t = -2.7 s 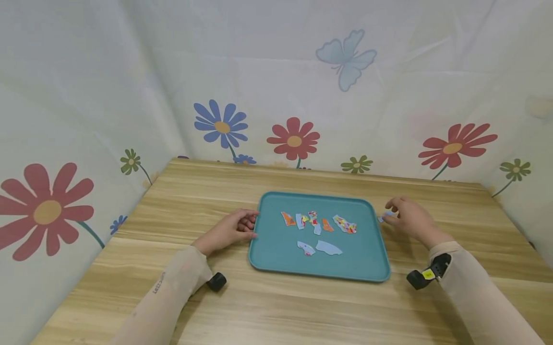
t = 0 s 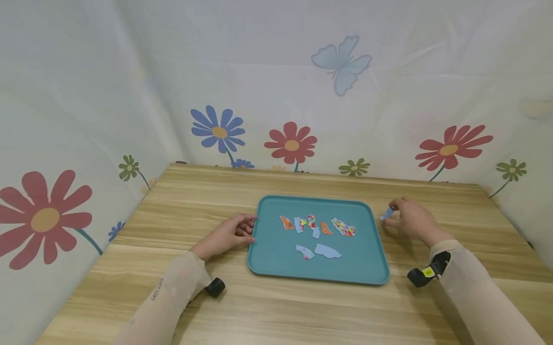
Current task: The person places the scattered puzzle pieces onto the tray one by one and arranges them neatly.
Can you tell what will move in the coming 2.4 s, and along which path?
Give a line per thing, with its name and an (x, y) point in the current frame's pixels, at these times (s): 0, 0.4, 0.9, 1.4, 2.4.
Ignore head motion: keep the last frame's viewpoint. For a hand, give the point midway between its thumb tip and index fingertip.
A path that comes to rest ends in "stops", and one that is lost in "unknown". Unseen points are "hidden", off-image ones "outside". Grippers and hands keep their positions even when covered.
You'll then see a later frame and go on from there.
small light blue puzzle piece: (387, 214) (385, 212) (379, 215) (369, 224) (355, 250)
right hand: (378, 213) (375, 211) (370, 215) (361, 224) (348, 247)

